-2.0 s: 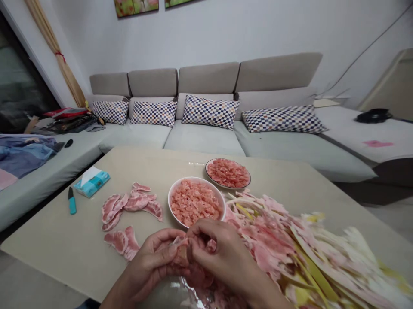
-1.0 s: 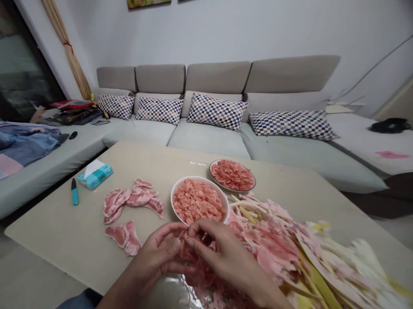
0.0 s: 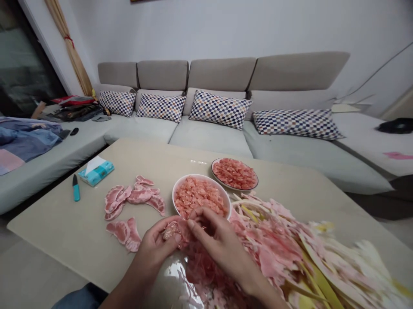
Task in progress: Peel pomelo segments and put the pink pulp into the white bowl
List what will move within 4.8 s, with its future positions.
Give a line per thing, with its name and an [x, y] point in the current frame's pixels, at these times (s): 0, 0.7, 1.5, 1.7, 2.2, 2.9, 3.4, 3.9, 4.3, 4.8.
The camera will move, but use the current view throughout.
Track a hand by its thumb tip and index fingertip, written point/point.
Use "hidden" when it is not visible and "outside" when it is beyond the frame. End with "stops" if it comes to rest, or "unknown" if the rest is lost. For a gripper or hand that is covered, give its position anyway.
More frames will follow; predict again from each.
pink pomelo segment: [176, 232] [176, 235] [169, 225] [170, 225] [171, 226] [176, 226] [172, 226] [188, 209] [190, 204] [192, 209]
thin pink pomelo membrane: [186, 230] [189, 228] [190, 251] [191, 256] hidden hidden hidden hidden hidden hidden
left hand: [184, 234]/[183, 217] [177, 227]/[180, 220] [163, 217]/[173, 211] [161, 215]/[172, 209] [163, 215]/[177, 207] [175, 228]/[172, 221] [178, 232]/[176, 225] [192, 211]/[192, 208] [194, 204]/[195, 204] [199, 210]/[199, 210]

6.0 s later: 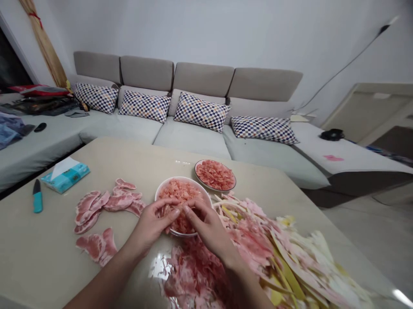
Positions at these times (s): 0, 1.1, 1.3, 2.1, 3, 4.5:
left hand: [181, 210]/[180, 204] [179, 209]/[177, 209] [177, 206]/[176, 202] [180, 212]/[176, 202] [176, 208]/[171, 202] [177, 210]/[172, 203]
right hand: [184, 206]/[181, 211] [186, 212]/[180, 210] [191, 210]/[183, 204] [178, 214]/[178, 208] [190, 202]/[185, 198] [181, 211]/[176, 208]

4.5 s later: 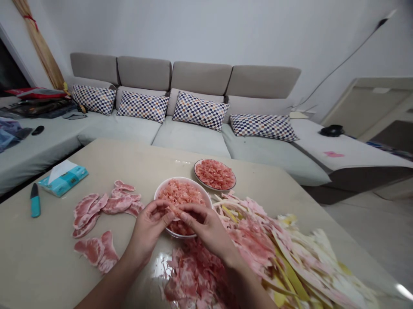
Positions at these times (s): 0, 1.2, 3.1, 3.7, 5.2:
pink pomelo segment: [175, 211] [175, 211] [175, 190] [180, 210] [180, 205]
left hand: [175, 211]/[171, 205] [180, 210]/[178, 204] [184, 189]/[181, 182] [180, 201]/[184, 195] [185, 208]/[186, 199]
right hand: [180, 213]/[175, 210] [181, 210]/[178, 207] [203, 201]/[195, 190] [183, 220]/[181, 201] [189, 207]/[185, 202]

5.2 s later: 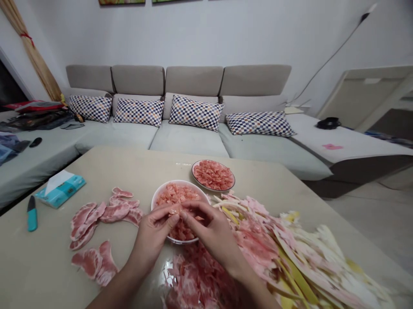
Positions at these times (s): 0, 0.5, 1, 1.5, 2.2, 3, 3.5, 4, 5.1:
pink pomelo segment: [176, 209] [178, 207] [179, 211] [180, 214] [169, 210] [169, 212] [167, 214] [166, 212] [178, 212]
left hand: [180, 213]/[181, 204] [177, 211]/[176, 200] [181, 217]/[180, 202] [184, 220]/[180, 207] [175, 209]/[169, 201] [179, 213]/[175, 208] [177, 211]/[176, 201] [160, 200]/[172, 193] [182, 215]/[182, 203]
right hand: [185, 211]/[180, 206] [189, 208]/[184, 201] [187, 210]/[180, 209] [187, 212]/[181, 214] [194, 209]/[189, 208] [193, 204]/[191, 209] [206, 208]/[201, 211] [191, 255]/[191, 259] [183, 216]/[180, 205]

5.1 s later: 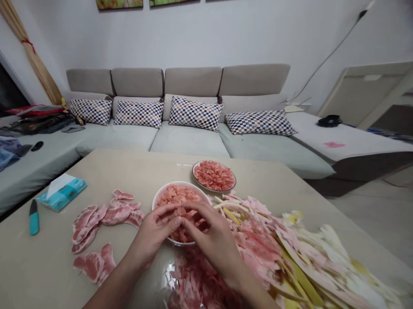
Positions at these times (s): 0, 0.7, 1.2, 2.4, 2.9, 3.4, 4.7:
pink pomelo segment: [179, 214] [179, 214] [175, 211] [174, 194] [179, 216] [185, 211] hidden
left hand: [182, 217]/[182, 205] [181, 217]/[181, 214] [177, 211]/[176, 203] [182, 191]/[181, 186] [170, 198]/[181, 197] [186, 213]/[184, 207] [166, 193]/[180, 195]
right hand: [184, 218]/[180, 207] [186, 215]/[180, 213] [187, 212]/[181, 209] [201, 205]/[193, 192] [182, 223]/[176, 209] [189, 214]/[185, 206] [197, 206]/[191, 197]

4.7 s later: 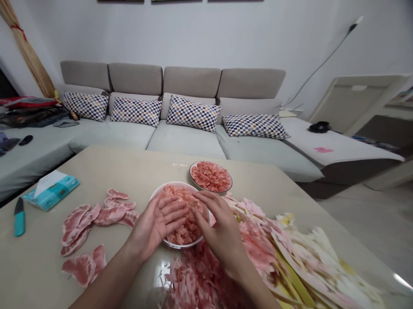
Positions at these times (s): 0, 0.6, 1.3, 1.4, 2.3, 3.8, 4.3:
pink pomelo segment: [79, 269] [79, 269] hidden hidden [83, 277] [155, 277] [135, 278]
left hand: [163, 193]/[178, 196] [191, 245]/[201, 229] [105, 259]/[112, 242] [104, 275]/[114, 251] [93, 273]/[98, 272] [153, 248]/[155, 228] [152, 262]/[153, 251]
right hand: [195, 208]/[190, 198] [223, 258]/[216, 265] [298, 273]/[295, 274] [288, 256]/[270, 241] [251, 241]/[237, 225] [174, 258]/[165, 251] [161, 257]/[154, 262]

